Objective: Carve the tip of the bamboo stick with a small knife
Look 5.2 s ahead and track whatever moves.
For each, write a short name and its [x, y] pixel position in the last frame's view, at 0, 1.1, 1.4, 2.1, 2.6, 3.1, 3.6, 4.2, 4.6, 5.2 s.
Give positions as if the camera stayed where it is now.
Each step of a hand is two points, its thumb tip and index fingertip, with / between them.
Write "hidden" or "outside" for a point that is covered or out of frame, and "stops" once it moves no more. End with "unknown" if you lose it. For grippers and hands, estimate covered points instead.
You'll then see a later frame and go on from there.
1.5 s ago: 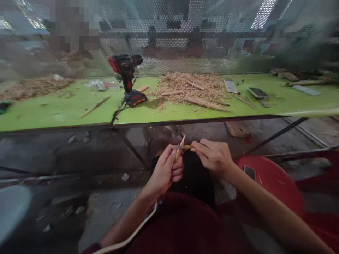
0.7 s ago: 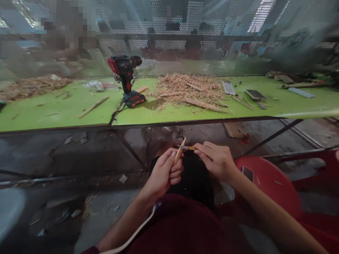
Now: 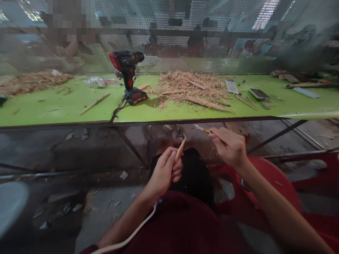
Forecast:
pointed bamboo stick: [180, 150] [183, 156] [185, 159] [184, 154] [190, 164] [188, 159] [192, 163] [190, 157] [186, 155] [186, 154]
small yellow-handled knife: [206, 131] [192, 148] [227, 126] [192, 154] [206, 136] [196, 153] [212, 138] [196, 156] [198, 146] [193, 154]
left hand: [182, 150]/[182, 156] [186, 156]/[187, 161] [187, 160]/[188, 165] [184, 154]/[187, 162] [188, 163]/[191, 173] [189, 155]/[191, 165] [191, 160]/[194, 171] [190, 156]/[192, 168] [187, 156]/[188, 167] [186, 154]/[189, 165]
right hand: [210, 134]/[204, 131] [201, 147]/[197, 143] [228, 132]/[221, 128] [198, 156]/[192, 151] [209, 139]/[205, 137] [204, 156]/[197, 153] [215, 141]/[211, 138] [202, 159]/[196, 154] [205, 146]/[201, 142] [199, 157]/[193, 152]

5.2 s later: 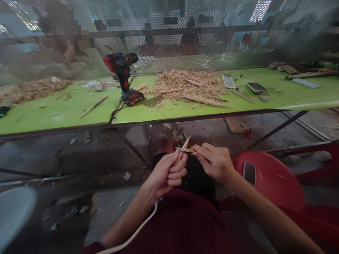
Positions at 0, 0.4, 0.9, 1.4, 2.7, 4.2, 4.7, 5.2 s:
pointed bamboo stick: [182, 150] [182, 151] [180, 153] [180, 154] [181, 160] [185, 158] [181, 152] [180, 152]
small yellow-handled knife: [190, 150] [190, 149] [253, 118] [189, 150] [191, 153] [231, 130] [188, 153] [193, 143]
left hand: [181, 151]/[185, 161] [181, 151]/[183, 161] [179, 155]/[179, 166] [180, 153]/[178, 164] [181, 158]/[182, 166] [186, 155]/[187, 166] [186, 150]/[182, 158] [182, 151]/[180, 159]
right hand: [195, 153]/[189, 148] [196, 150]/[191, 146] [249, 125]/[239, 114] [194, 151]/[190, 147] [197, 155]/[193, 150] [234, 138]/[227, 130] [193, 155]/[190, 152] [201, 141]/[200, 140]

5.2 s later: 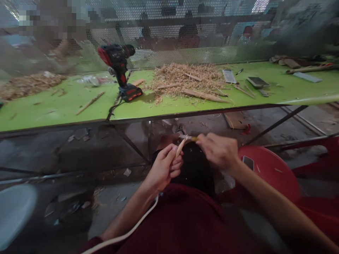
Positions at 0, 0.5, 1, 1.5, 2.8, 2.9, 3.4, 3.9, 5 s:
pointed bamboo stick: [180, 147] [180, 149] [174, 147] [176, 147] [183, 148] [183, 149] [185, 149] [185, 150] [174, 144]
small yellow-handled knife: [193, 139] [189, 149] [186, 141] [183, 145] [194, 134] [197, 134] [207, 132] [203, 133] [219, 142]
left hand: [182, 146]/[181, 155] [183, 145]/[182, 154] [178, 145]/[176, 154] [178, 144]/[177, 152] [184, 152]/[184, 149] [185, 152]/[184, 150] [187, 153]/[186, 151] [186, 154]/[186, 151] [176, 146]/[174, 146]
right hand: [202, 137]/[201, 136] [193, 151]/[189, 150] [193, 141]/[189, 139] [188, 148]/[184, 146] [188, 140]/[187, 138] [189, 141]/[188, 141] [197, 137]/[199, 140] [195, 139]/[198, 143] [211, 144]/[212, 147]

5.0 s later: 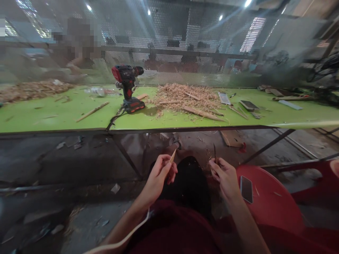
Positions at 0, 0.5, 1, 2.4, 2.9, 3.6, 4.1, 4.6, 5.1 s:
pointed bamboo stick: [172, 158] [170, 159] [169, 158] [136, 160] [138, 165] [159, 164] [171, 165] [175, 164] [178, 163]
small yellow-handled knife: [216, 159] [209, 225] [209, 220] hidden hidden hidden hidden hidden hidden
left hand: [174, 160]/[172, 161] [173, 162]/[173, 152] [170, 163]/[171, 147] [139, 156]/[140, 154] [142, 162]/[143, 159] [158, 162]/[159, 159] [163, 158]/[163, 159] [161, 158]/[161, 160] [162, 157]/[163, 157]
right hand: [208, 160]/[210, 164] [206, 237]/[209, 241] [205, 230]/[207, 235] [191, 159]/[193, 163] unknown

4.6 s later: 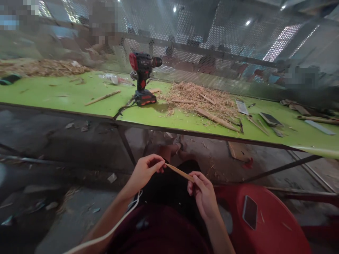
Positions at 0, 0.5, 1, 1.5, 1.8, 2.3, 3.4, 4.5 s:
pointed bamboo stick: [180, 172] [183, 171] [181, 172] [182, 174] [183, 174] [183, 176] [186, 177] [183, 174]
left hand: [166, 162]/[165, 163] [166, 162]/[167, 161] [167, 163]/[166, 166] [165, 165]/[164, 167] [167, 165]/[167, 166] [167, 169]/[165, 170] [172, 173]/[172, 171] [172, 167]/[171, 167]
right hand: [193, 174]/[190, 176] [196, 172]/[193, 175] [195, 174]/[192, 176] [195, 174]/[192, 177] [196, 174]/[192, 178] [196, 175]/[193, 178] [200, 176]/[196, 179] [195, 179]/[192, 177]

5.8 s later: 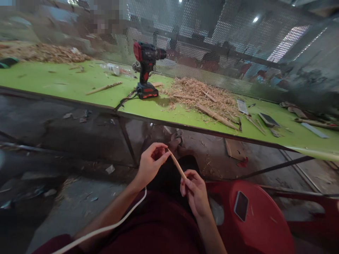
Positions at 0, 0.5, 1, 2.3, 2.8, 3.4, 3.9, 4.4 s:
left hand: [170, 152]/[167, 148] [169, 152]/[167, 149] [169, 152]/[165, 150] [169, 152]/[167, 149] [169, 152]/[166, 150] [168, 152]/[166, 153] [168, 155]/[167, 157] [166, 156]/[167, 159]
right hand: [185, 178]/[184, 176] [185, 178]/[184, 175] [185, 179]/[184, 176] [182, 179]/[182, 176] [180, 179]/[181, 175] [185, 177]/[183, 174] [193, 174]/[191, 172] [195, 173]/[194, 172]

